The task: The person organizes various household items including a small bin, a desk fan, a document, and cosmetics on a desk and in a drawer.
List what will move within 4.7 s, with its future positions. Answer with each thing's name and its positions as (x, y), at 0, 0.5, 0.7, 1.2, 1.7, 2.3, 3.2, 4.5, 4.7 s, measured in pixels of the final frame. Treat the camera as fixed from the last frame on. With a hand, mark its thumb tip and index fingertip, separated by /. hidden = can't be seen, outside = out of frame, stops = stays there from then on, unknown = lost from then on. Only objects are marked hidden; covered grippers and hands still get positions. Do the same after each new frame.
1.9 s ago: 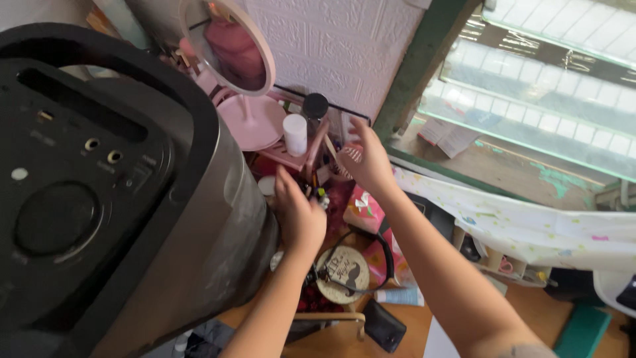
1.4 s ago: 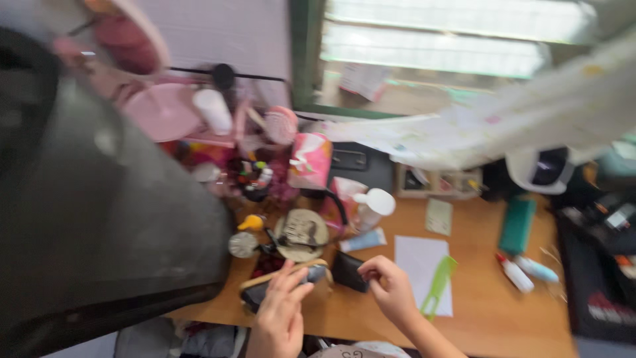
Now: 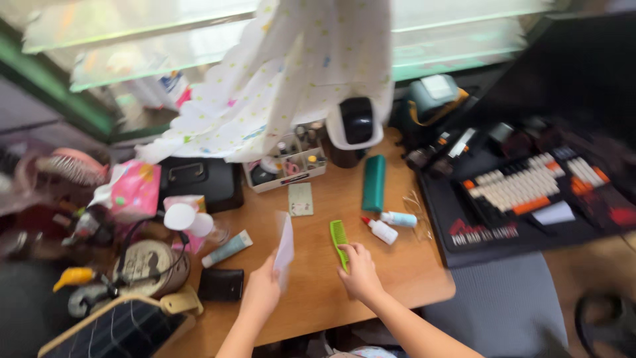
white envelope: (284, 251) (366, 354) outside outside outside outside outside hidden hidden
black drawer with silver handle: hidden hidden hidden hidden outside outside (632, 236) outside outside
left hand: (273, 268)/(274, 248) (347, 347)/(359, 328) outside outside outside outside outside/(619, 261) outside outside/(632, 255)
right hand: (344, 269)/(343, 248) outside outside outside outside outside (603, 247)/(594, 244) (607, 237)/(598, 235) (613, 234)/(600, 229)

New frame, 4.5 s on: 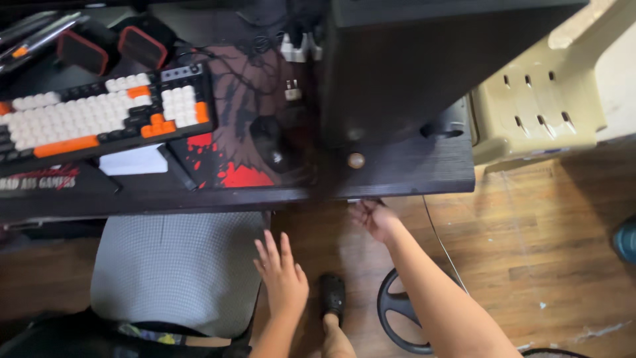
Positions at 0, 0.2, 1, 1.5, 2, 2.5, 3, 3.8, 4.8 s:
black drawer with silver handle: (366, 200) (350, 199) (347, 209) (347, 209) (347, 209) hidden hidden hidden hidden
black office chair with gray seat: (174, 288) (174, 288) (174, 288) (144, 281) (206, 259) (157, 323) (163, 261) (52, 237) hidden
left hand: (298, 265)/(283, 233) (278, 258)/(257, 228) outside outside outside outside outside/(31, 230) outside outside
right hand: (366, 203)/(360, 199) (366, 201)/(362, 192) outside outside (181, 351)/(180, 329) outside/(174, 357) (147, 302)/(188, 240) outside/(4, 261) outside

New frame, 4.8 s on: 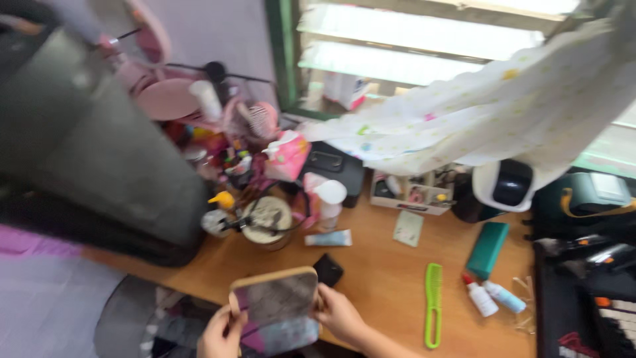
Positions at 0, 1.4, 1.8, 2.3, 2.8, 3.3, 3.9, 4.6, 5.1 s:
wooden-framed table mirror: (275, 310) (411, 260) stops
white compartment organizer box: (412, 191) (414, 188) (408, 207) (425, 215) stops
clear spray bottle: hidden hidden (483, 144) (483, 144) (524, 177) (527, 185) (534, 180) (552, 209) (477, 196)
left hand: (243, 315)/(232, 306) (407, 187)/(415, 181) (402, 155)/(405, 147) (404, 192)/(411, 184) (426, 196)/(423, 192) (429, 202)/(434, 199) (436, 203)/(440, 201) (440, 228)/(436, 230) (423, 175)/(423, 175)
right hand: (310, 308)/(314, 298) (423, 226)/(426, 205) (431, 248)/(431, 239) (448, 258)/(448, 249) (492, 201)/(496, 190) (503, 212)/(515, 199) (516, 208)/(530, 194) (543, 232)/(559, 219) (470, 207)/(480, 191)

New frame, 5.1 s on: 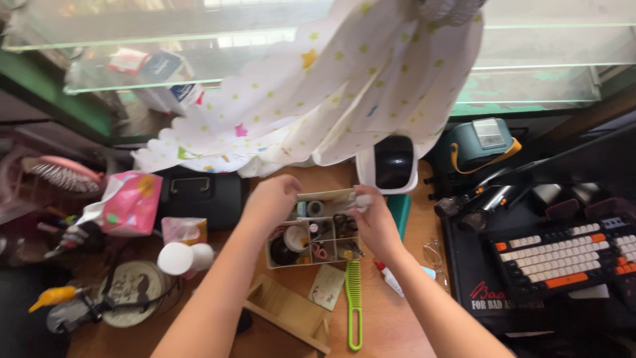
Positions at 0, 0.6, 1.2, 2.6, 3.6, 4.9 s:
small round clear container: (295, 238) (295, 238) (295, 238) (310, 255) (291, 239) (282, 244)
left hand: (293, 190)/(296, 186) (335, 204)/(329, 200) (316, 218)/(313, 208) (282, 240)/(288, 237) (275, 250)/(277, 243) (275, 256)/(281, 235)
right hand: (354, 209)/(360, 188) (368, 219)/(379, 195) (358, 271)/(364, 250) (316, 288)/(314, 265) (289, 268)/(286, 246) (286, 259)/(290, 246)

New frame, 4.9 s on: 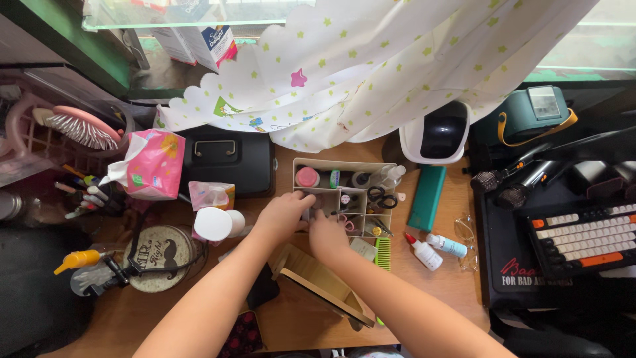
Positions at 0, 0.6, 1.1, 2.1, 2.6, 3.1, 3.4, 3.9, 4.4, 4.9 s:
small black scissors: (382, 198) (382, 198) (382, 198) (123, 173) (70, 191) hidden hidden hidden hidden hidden
pale pink nail file: hidden hidden hidden hidden hidden (380, 194) (380, 194) (380, 194) (377, 189) (384, 211)
left hand: (303, 225)/(310, 204) (306, 234)/(309, 215) (292, 227)/(288, 205) (121, 260)/(109, 240) (105, 227)/(85, 211) (119, 218)/(100, 199) (82, 264)/(65, 238) (250, 274)/(260, 265) (331, 237)/(337, 226) (324, 225)/(321, 204)
right hand: (311, 229)/(315, 215) (328, 251)/(317, 228) (395, 250)/(395, 238) (132, 175)/(136, 161) (62, 198)/(70, 187) (81, 202)/(77, 193) (113, 266)/(111, 257) (368, 229)/(371, 214) (386, 191)/(389, 179) (415, 213)/(411, 194)

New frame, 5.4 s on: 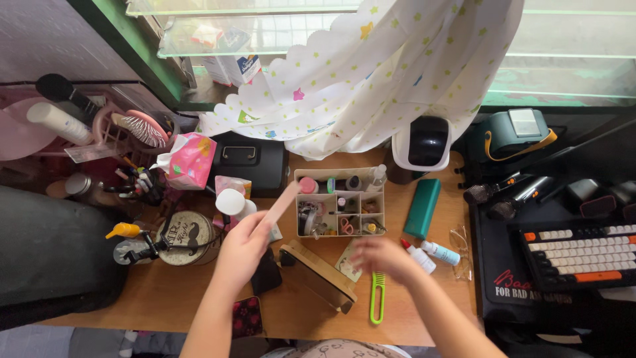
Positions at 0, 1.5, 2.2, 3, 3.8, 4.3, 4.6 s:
pale pink nail file: (279, 208) outside outside outside outside outside outside
left hand: (270, 223)/(277, 217) outside outside outside outside outside outside
right hand: (356, 249)/(354, 240) outside outside outside outside outside outside

